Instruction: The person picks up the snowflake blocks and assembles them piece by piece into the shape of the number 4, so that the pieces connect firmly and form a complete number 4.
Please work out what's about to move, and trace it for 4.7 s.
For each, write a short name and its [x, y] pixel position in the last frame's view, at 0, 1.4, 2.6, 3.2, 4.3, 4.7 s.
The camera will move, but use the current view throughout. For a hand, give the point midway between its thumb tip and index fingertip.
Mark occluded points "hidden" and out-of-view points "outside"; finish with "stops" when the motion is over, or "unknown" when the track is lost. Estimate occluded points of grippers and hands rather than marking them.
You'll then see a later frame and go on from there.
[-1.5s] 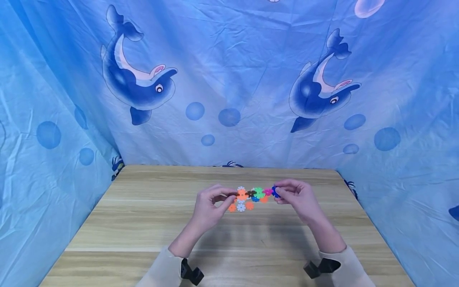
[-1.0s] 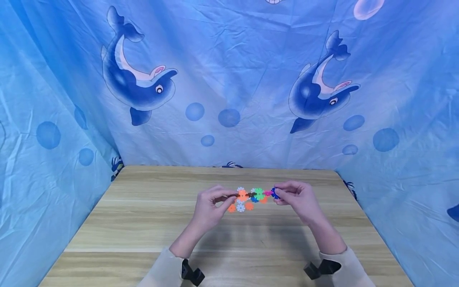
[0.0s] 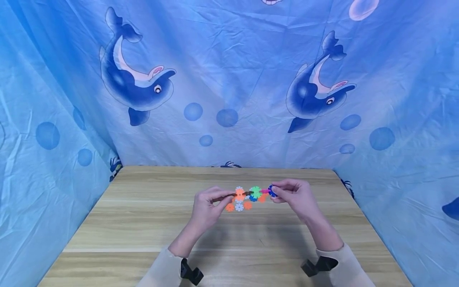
multicolored snowflake block chain: [252, 193] [249, 196] [246, 194] [239, 193] stops
light blue snowflake block: [253, 199] [253, 199] [253, 199] [253, 199] [254, 201] [257, 207]
left hand: [231, 198] [241, 199] [241, 198] [233, 196] stops
right hand: [269, 188] [264, 191] [261, 187] [263, 190] [250, 208] [251, 211]

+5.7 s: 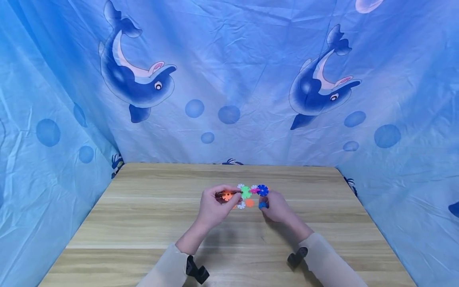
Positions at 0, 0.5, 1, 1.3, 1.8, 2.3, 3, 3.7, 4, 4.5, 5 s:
light blue snowflake block: [263, 205] [266, 197] [271, 186] [271, 183] [272, 184] [273, 186] [273, 188] [272, 189] [271, 188] [273, 189] [280, 180]
right hand: [258, 208] [262, 198] [265, 189] [268, 185] [268, 186] [268, 188] [267, 190] [266, 191] [266, 192] [267, 191] [274, 181]

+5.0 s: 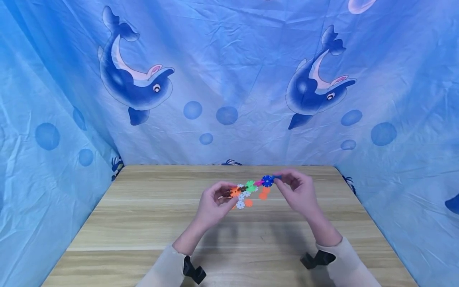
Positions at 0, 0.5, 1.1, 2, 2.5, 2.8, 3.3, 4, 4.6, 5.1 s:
multicolored snowflake block chain: [249, 187] [250, 187] [248, 180] [249, 177] [250, 177] [250, 177] [250, 177] [254, 181] stops
light blue snowflake block: [276, 178] [275, 174] [270, 162] [271, 160] [271, 159] [272, 159] [273, 160] [278, 166] stops
orange snowflake block: [263, 197] [263, 197] [263, 197] [264, 200] [266, 202] [261, 201] [253, 194] [247, 198] stops
right hand: [271, 179] [271, 175] [261, 187] [257, 204] [260, 205] [256, 205] [250, 196] [242, 197] stops

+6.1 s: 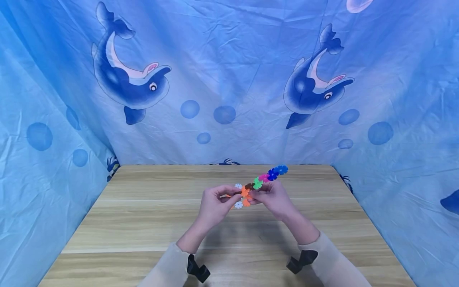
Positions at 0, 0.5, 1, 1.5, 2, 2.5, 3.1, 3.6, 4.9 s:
multicolored snowflake block chain: [256, 184] [258, 185] [245, 169] [244, 165] [246, 166] [247, 166] [247, 166] [250, 168] [252, 172]
light blue snowflake block: [282, 170] [285, 172] [265, 149] [263, 144] [265, 146] [265, 146] [267, 147] [270, 150] [274, 157]
orange snowflake block: [248, 198] [248, 198] [240, 183] [239, 181] [241, 182] [240, 182] [242, 183] [244, 185] [243, 187]
orange snowflake block: [247, 204] [247, 204] [247, 204] [248, 204] [250, 208] [252, 205] [254, 185] [253, 183] [251, 187]
left hand: [239, 196] [239, 196] [228, 186] [226, 183] [229, 183] [229, 184] [229, 184] stops
right hand: [245, 193] [244, 193] [249, 193] [243, 208] [246, 211] [247, 207] [251, 184] [249, 182] [248, 187]

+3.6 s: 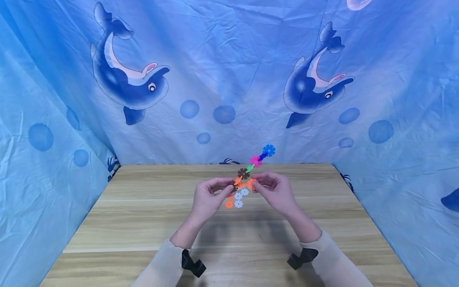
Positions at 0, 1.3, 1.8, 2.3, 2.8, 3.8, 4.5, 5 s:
orange snowflake block: [263, 189] [263, 189] [263, 189] [263, 189] [263, 189] [263, 191] [266, 199] [262, 183]
right hand: [248, 183] [247, 188] [247, 187] [252, 182] [257, 185] [258, 196] [264, 203] [258, 185]

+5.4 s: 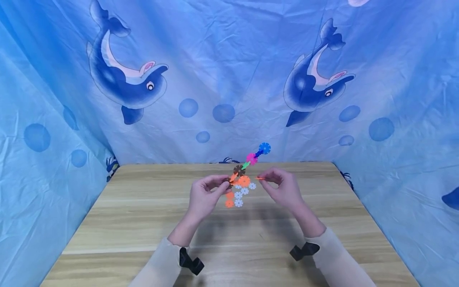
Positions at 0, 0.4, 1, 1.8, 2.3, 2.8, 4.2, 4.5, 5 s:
orange snowflake block: [260, 179] [257, 181] [255, 183] [254, 187] [256, 183] [250, 178] [253, 181] stops
white snowflake block: [252, 186] [252, 186] [252, 186] [252, 186] [252, 186] [252, 186] [252, 186] [254, 190] [257, 195]
right hand: [256, 181] [253, 183] [251, 187] [250, 189] [251, 185] [250, 180] [247, 191] [248, 193] [254, 198]

